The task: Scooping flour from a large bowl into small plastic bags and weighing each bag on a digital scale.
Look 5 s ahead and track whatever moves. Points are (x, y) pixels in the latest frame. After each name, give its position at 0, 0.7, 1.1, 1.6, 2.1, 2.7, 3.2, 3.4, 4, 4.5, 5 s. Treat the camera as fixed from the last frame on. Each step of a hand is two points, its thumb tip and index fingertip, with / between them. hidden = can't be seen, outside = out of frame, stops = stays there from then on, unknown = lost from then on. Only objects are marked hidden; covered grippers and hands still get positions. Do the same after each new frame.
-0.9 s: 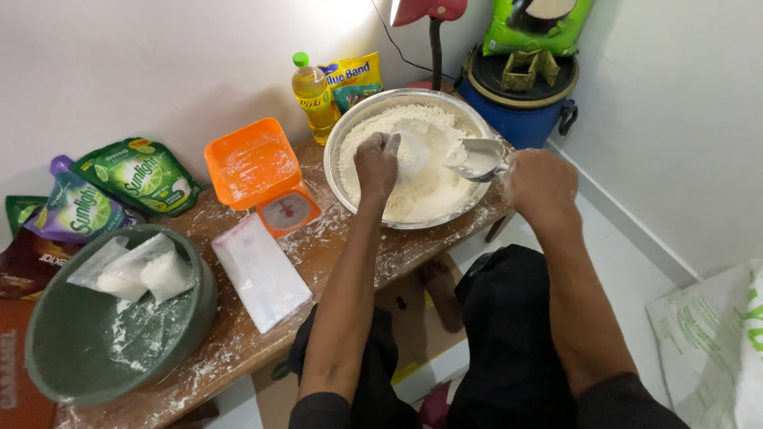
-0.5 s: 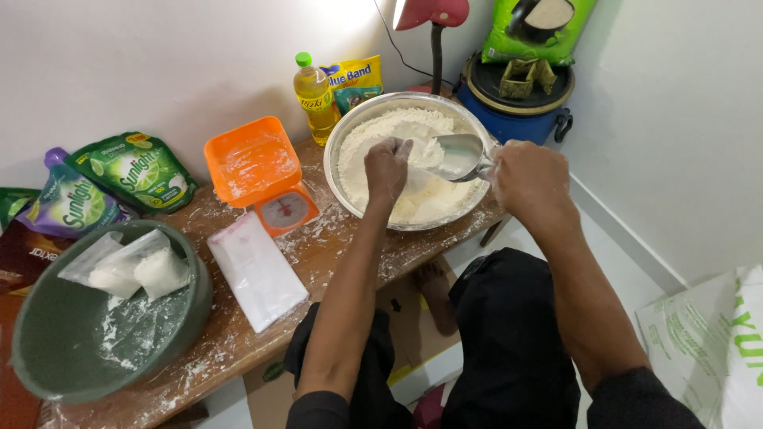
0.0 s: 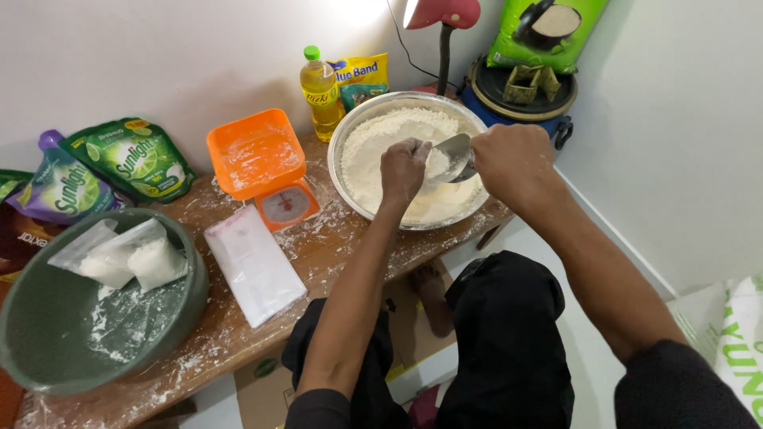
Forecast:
metal scoop: (455, 160) (448, 156) (483, 135) (442, 181) (430, 189) stops
small clear plastic bag of flour: (430, 174) (435, 174) (430, 155) (416, 156) (423, 161) (416, 165) (419, 154) (406, 155) (349, 140) (267, 126) (234, 137)
left hand: (428, 145)/(428, 151) (429, 147)/(429, 156) (420, 140)/(420, 146) (406, 132)/(406, 139) (415, 134)/(415, 138) (405, 148)/(399, 137) (405, 129)/(407, 126) (392, 124)/(393, 121) (324, 104)/(329, 99) (231, 90)/(245, 81) (199, 103)/(212, 102)
right hand: (491, 160)/(495, 163) (484, 159)/(487, 156) (536, 153)/(532, 156) (467, 182)/(466, 191) (451, 160)/(459, 172) (427, 147)/(426, 161) (433, 141)/(434, 159) (422, 141)/(422, 155) (366, 118)/(372, 139) (291, 93)/(323, 111) (253, 110)/(257, 126)

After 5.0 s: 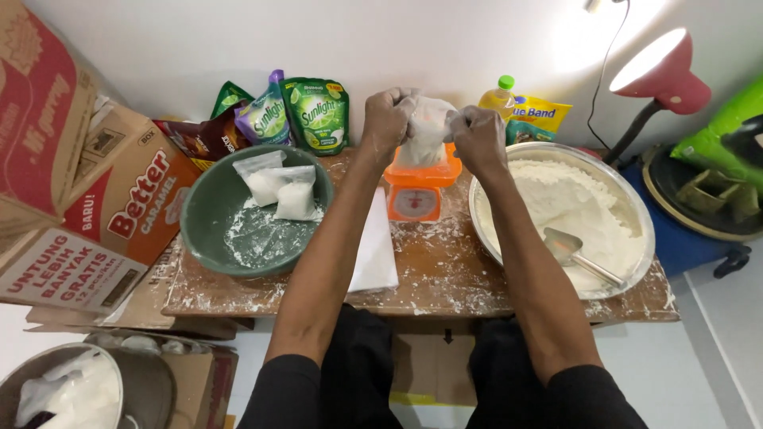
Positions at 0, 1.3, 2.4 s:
left hand: (415, 95)/(422, 97) (393, 90)/(405, 115) (377, 127)/(380, 150)
right hand: (453, 117)/(448, 131) (451, 121)/(467, 150) (476, 156)/(476, 161)

